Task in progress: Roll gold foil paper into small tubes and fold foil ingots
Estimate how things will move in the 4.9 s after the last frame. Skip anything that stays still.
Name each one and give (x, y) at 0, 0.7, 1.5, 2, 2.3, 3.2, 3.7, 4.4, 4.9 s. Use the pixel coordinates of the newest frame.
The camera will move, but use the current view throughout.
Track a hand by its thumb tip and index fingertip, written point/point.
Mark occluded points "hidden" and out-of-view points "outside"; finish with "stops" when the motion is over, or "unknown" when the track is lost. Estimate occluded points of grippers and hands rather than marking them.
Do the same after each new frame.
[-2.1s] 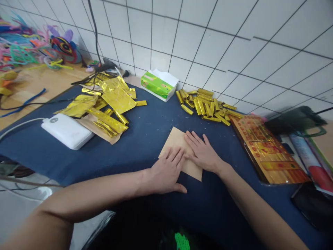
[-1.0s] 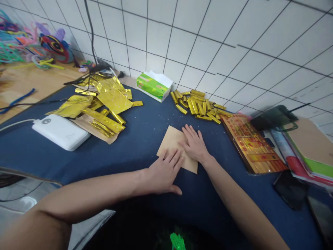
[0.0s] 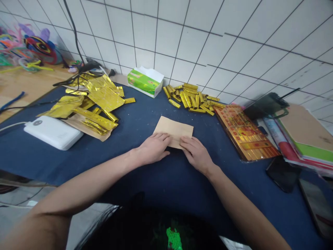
gold foil paper sheet with tan backing: (173, 133) (174, 134) (176, 135) (174, 135) (174, 135) (174, 134) (177, 136) (178, 140) (178, 141)
left hand: (169, 152)/(172, 140) (162, 138)/(162, 139) (161, 137)/(165, 133) (183, 179)/(180, 147) (181, 177)/(179, 146) (177, 170)/(170, 140) (170, 149)/(167, 129) (175, 146)/(172, 132) (176, 153)/(176, 134)
right hand: (185, 149)/(178, 145) (186, 143)/(184, 145) (186, 145)/(183, 142) (185, 145)/(181, 144) (185, 145)/(182, 144) (176, 167)/(180, 145) (171, 177)/(178, 152) (163, 187)/(172, 158) (162, 193)/(169, 161)

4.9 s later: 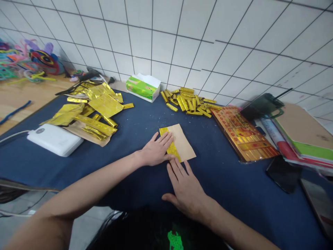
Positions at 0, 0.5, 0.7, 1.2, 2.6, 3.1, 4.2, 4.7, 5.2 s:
left hand: (174, 156)/(174, 138) (170, 141)/(168, 124) (172, 141)/(167, 133) (173, 154)/(176, 142) (170, 154)/(169, 144) (166, 151)/(168, 141) (167, 148)/(168, 147) (167, 147)/(167, 148) (181, 177)/(181, 148)
right hand: (161, 197)/(167, 165) (161, 192)/(166, 163) (159, 184)/(165, 158) (170, 153)/(166, 153) (173, 151)/(171, 138) (187, 157)/(182, 148) (184, 144)/(188, 147) (184, 144)/(184, 141) (185, 144)/(182, 140)

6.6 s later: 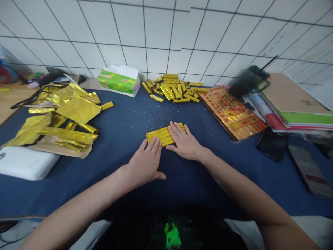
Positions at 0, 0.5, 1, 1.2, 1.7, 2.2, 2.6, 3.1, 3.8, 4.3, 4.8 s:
left hand: (167, 175)/(162, 145) (163, 156)/(157, 145) (168, 174)/(164, 144) (168, 174)/(163, 143) (166, 174)/(162, 144) (164, 174)/(163, 142) (167, 173)/(163, 143) (165, 183)/(162, 152) (166, 182)/(166, 147) unknown
right hand: (166, 147)/(168, 127) (167, 150)/(165, 128) (170, 137)/(170, 119) (170, 134)/(169, 123) (164, 148)/(163, 129) (166, 142)/(166, 125) (166, 142)/(166, 125) (168, 143)/(164, 125) (154, 168)/(150, 140) (167, 133)/(164, 118) (166, 132)/(162, 118)

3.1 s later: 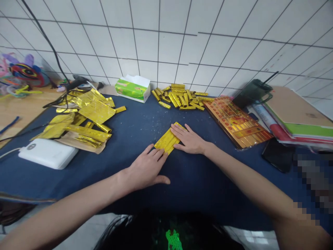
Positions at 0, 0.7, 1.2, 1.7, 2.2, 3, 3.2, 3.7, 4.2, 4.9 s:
right hand: (174, 147)/(170, 130) (160, 168)/(157, 143) (173, 137)/(171, 124) (172, 136)/(169, 123) (187, 124)/(187, 119) (182, 129)/(176, 128) (181, 129)/(175, 128) (179, 129)/(175, 124) unknown

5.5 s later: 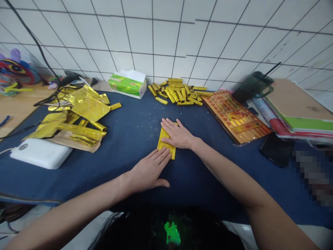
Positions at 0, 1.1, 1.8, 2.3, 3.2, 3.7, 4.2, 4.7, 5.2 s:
gold foil paper sheet with tan backing: (168, 140) (168, 140) (168, 140) (168, 140) (168, 140) (167, 140) (167, 137) (167, 138) (169, 133)
left hand: (171, 187)/(172, 155) (172, 193)/(173, 156) (177, 189)/(179, 151) (176, 175)/(175, 145) (174, 194)/(177, 156) (157, 151)/(165, 153) (151, 150)/(165, 147) (157, 150)/(166, 151) (162, 145)/(163, 146)

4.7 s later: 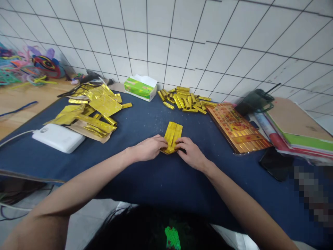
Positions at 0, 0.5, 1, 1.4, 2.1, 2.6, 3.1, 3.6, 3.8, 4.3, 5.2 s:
gold foil paper sheet with tan backing: (172, 138) (173, 134) (172, 135) (172, 136) (172, 135) (173, 135) (173, 134) (172, 135) (173, 135) (176, 137) (179, 149)
left hand: (161, 149)/(169, 151) (165, 145)/(167, 146) (165, 143)/(164, 144) (166, 144)/(166, 138) (162, 145)/(176, 142) (167, 145)/(175, 142) (172, 160)/(174, 146) (174, 173)/(172, 147) (174, 173)/(172, 147) (171, 160)/(169, 144) (164, 149)/(171, 139)
right hand: (177, 150)/(173, 151) (177, 146)/(178, 149) (178, 143)/(180, 149) (178, 143)/(181, 149) (178, 145)/(178, 146) (177, 147)/(179, 146) (177, 147)/(178, 146) (174, 151)/(172, 145) (171, 156)/(170, 146) (171, 161)/(171, 151) (176, 138)/(178, 140)

